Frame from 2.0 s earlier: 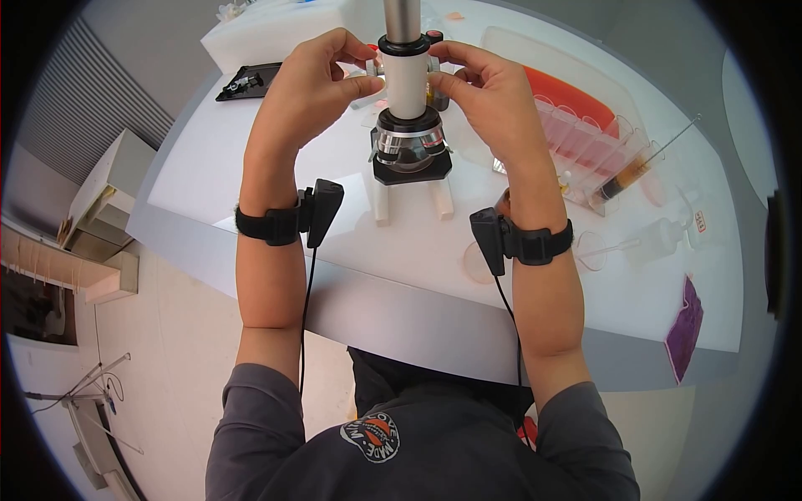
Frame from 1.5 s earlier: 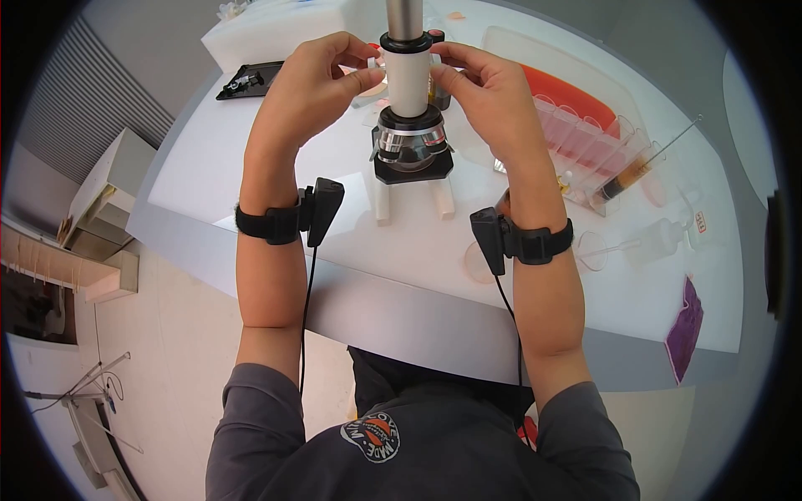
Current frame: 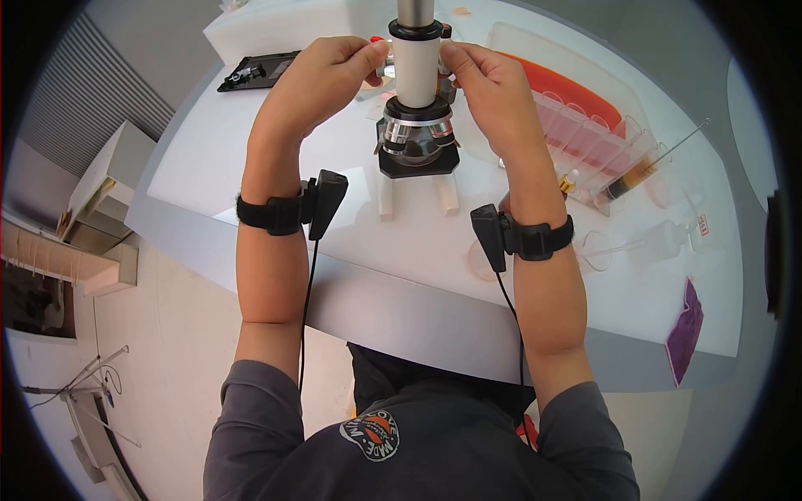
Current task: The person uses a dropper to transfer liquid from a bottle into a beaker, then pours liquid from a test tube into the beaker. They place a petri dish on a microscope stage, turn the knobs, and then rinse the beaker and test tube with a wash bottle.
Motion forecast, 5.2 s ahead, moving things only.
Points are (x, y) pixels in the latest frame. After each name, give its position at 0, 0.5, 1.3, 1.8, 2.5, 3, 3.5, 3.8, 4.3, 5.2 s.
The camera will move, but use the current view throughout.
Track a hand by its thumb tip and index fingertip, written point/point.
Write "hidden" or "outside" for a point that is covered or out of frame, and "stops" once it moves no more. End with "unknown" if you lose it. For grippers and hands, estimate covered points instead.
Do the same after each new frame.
left hand: (383, 48)/(378, 67) (381, 43)/(377, 71) (387, 46)/(384, 60) (387, 57)/(380, 56) (389, 63)/(378, 53) (391, 67)/(378, 54) stops
right hand: (442, 46)/(435, 51) (442, 41)/(434, 60) (442, 45)/(432, 57) (438, 50)/(432, 50) (437, 58)/(434, 44) stops

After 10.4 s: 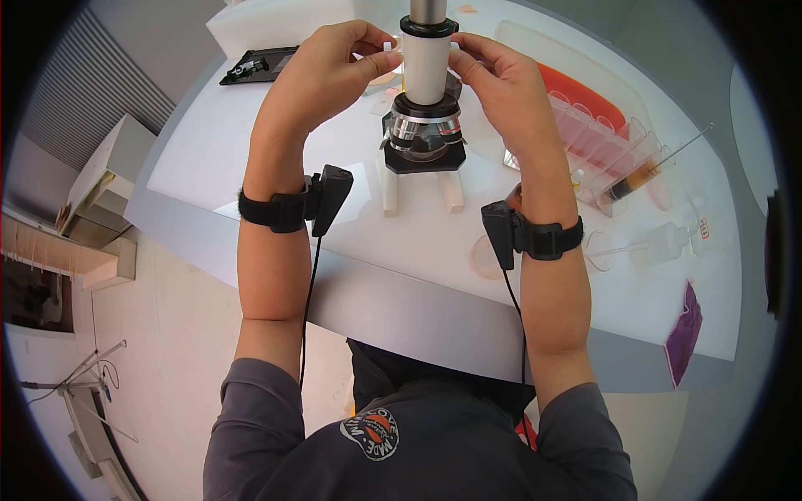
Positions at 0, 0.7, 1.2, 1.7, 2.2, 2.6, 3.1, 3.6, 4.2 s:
left hand: (398, 57)/(382, 45) (398, 54)/(383, 45) (395, 52)/(385, 47) (396, 50)/(386, 47) (397, 47)/(390, 51) (394, 46)/(388, 54) (395, 44)/(390, 56) stops

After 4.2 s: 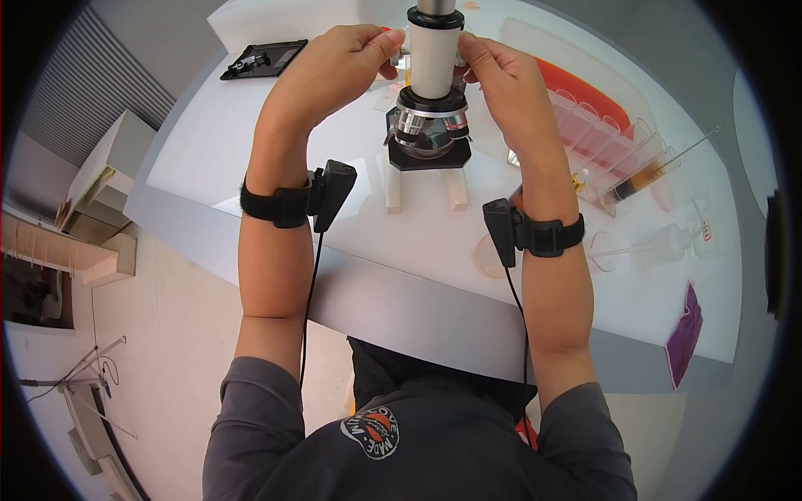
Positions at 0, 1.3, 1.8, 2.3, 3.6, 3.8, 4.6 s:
left hand: (402, 34)/(397, 50) (403, 32)/(395, 61) (404, 30)/(393, 64) (403, 33)/(392, 67) (419, 133)/(408, 99) stops

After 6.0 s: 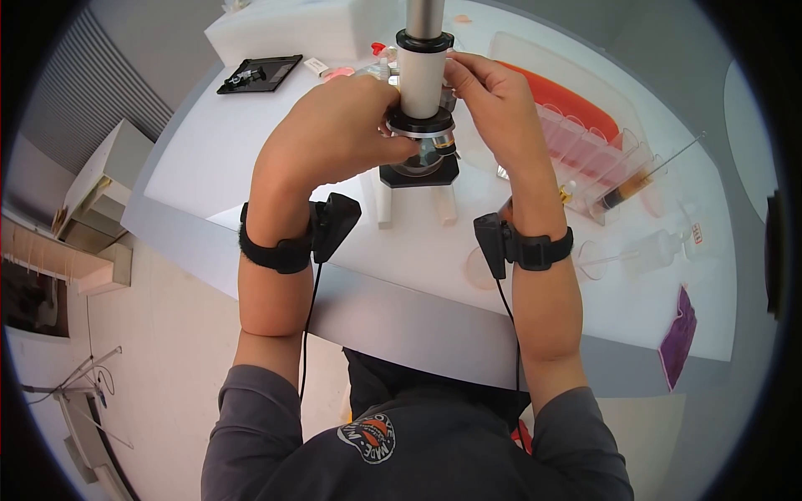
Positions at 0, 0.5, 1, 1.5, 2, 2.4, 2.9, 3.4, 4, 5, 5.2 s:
left hand: (404, 143)/(398, 119) (404, 148)/(395, 106) (373, 58)/(366, 57) (388, 59)/(379, 64) (391, 65)/(388, 60) (391, 68)/(390, 58) (394, 70)/(392, 56) (397, 71)/(391, 59) stops

